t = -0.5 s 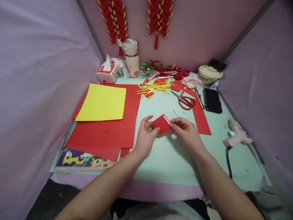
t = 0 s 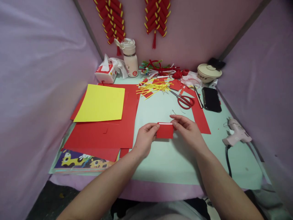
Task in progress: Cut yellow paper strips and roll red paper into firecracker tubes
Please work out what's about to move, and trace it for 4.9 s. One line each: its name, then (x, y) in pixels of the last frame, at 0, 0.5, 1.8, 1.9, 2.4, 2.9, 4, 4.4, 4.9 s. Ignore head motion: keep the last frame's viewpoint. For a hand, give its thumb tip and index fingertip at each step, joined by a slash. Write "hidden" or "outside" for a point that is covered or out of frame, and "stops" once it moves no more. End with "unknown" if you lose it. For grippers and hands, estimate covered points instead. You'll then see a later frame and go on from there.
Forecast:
small red paper rectangle: (165, 131) (163, 131) (163, 140) stops
left hand: (160, 124)/(160, 127) (161, 125)/(161, 126) (162, 130)/(164, 135) stops
right hand: (173, 121)/(169, 117) (170, 126)/(167, 126) (167, 130)/(163, 131) (167, 131)/(163, 132) (167, 131)/(163, 132) (168, 131)/(163, 132) (169, 131)/(165, 133) (168, 131)/(164, 132) (168, 131)/(166, 134)

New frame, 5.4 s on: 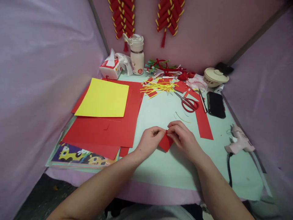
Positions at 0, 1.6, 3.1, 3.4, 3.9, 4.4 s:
small red paper rectangle: (165, 142) (162, 134) (161, 126) stops
thin yellow paper strip: hidden hidden hidden hidden (180, 117) (185, 113)
left hand: (165, 131)/(167, 135) (156, 124)/(158, 127) (159, 122)/(158, 124) stops
right hand: (171, 133)/(169, 135) (198, 115)/(197, 117) (174, 112)/(175, 110) (177, 78)/(176, 79) (181, 120)/(182, 119) (186, 111)/(189, 115)

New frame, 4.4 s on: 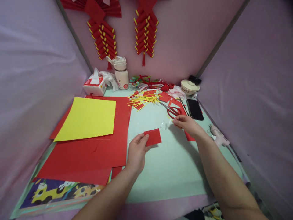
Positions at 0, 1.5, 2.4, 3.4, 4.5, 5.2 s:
small red paper rectangle: (153, 137) (161, 144) (154, 139) (153, 139) (154, 138) (156, 137)
thin yellow paper strip: (171, 121) (167, 138) (154, 136) (153, 137) (154, 137) (156, 135)
left hand: (149, 134)/(149, 136) (156, 138)/(155, 139) (151, 136)/(152, 136) (153, 139)/(155, 136) stops
right hand: (172, 120)/(175, 123) (170, 138)/(168, 138) (158, 137)/(154, 138) (155, 137)/(155, 141) (155, 137)/(157, 142) (157, 135)/(158, 139)

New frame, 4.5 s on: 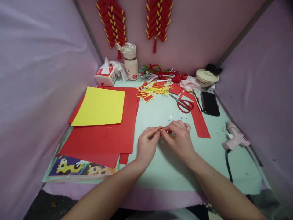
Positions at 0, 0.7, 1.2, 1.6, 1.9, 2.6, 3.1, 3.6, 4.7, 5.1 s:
small red paper rectangle: (161, 130) (163, 129) (162, 130) (163, 131) (163, 131) (163, 132) (165, 134) (164, 139) (164, 131) (164, 130)
left hand: (160, 132)/(163, 127) (159, 130)/(162, 127) (158, 129)/(159, 127) (158, 129)/(160, 128) (159, 129)/(160, 128) (160, 129)/(161, 128) (162, 128)/(159, 128) (164, 131)/(162, 133) (162, 131)/(165, 131) (164, 133)/(166, 130)
right hand: (162, 129)/(164, 135) (164, 128)/(165, 132) (170, 125)/(169, 128) (172, 125)/(171, 128) (171, 125)/(172, 128) (172, 125)/(173, 128) (171, 126)/(173, 128) (166, 131)/(170, 128) (169, 127)/(170, 130) (169, 128)/(170, 131)

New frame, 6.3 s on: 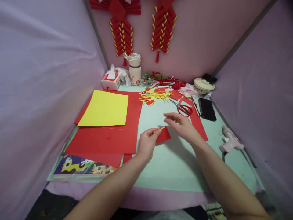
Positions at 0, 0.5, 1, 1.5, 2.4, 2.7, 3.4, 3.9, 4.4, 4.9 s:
small red paper rectangle: (163, 136) (167, 138) (169, 137) (165, 130) (171, 128) (170, 127) (170, 127) (169, 127) (168, 128) (168, 132)
thin yellow paper strip: (162, 128) (167, 131) (167, 131) (164, 125) hidden hidden hidden (165, 122) (164, 123) (169, 128)
left hand: (162, 128)/(162, 129) (163, 130)/(164, 132) (163, 131)/(166, 131) (156, 126)/(159, 126) (163, 132)/(164, 129) (160, 128)/(162, 126) (161, 129)/(162, 127) (161, 128)/(159, 127) (160, 127)/(159, 129) (165, 132)/(164, 134)
right hand: (166, 119)/(163, 116) (173, 128)/(172, 124) (173, 128)/(173, 124) (175, 128)/(173, 125) (180, 126)/(177, 125) (179, 127)/(176, 126) (180, 126)/(177, 126) (176, 126)/(175, 126) (175, 127)/(174, 127) (169, 133)/(167, 133)

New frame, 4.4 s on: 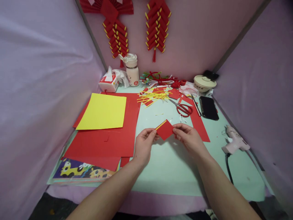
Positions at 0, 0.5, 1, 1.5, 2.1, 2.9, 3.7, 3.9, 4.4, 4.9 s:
small red paper rectangle: (165, 130) (165, 135) (165, 132) (166, 133) (167, 141) (167, 136) (163, 134) (166, 136) (169, 141) (166, 140)
thin yellow paper strip: (161, 125) (166, 130) (166, 131) (166, 131) (165, 135) (166, 129) (162, 127) (165, 128) (171, 133) (167, 132)
left hand: (157, 130)/(156, 131) (162, 134)/(161, 136) (162, 138)/(166, 139) (163, 137)/(165, 138) (164, 137)/(164, 139) (157, 132)/(157, 134) (155, 130)/(155, 132) (157, 132)/(156, 134) (170, 137)/(169, 136) (167, 135)/(166, 135)
right hand: (173, 128)/(172, 129) (166, 135)/(164, 135) (167, 136)/(166, 136) (167, 136)/(166, 137) (170, 136)/(171, 140) (184, 127)/(184, 127) (178, 123)/(177, 120) (173, 130)/(171, 131) (191, 140)/(186, 137) (225, 147)/(232, 143)

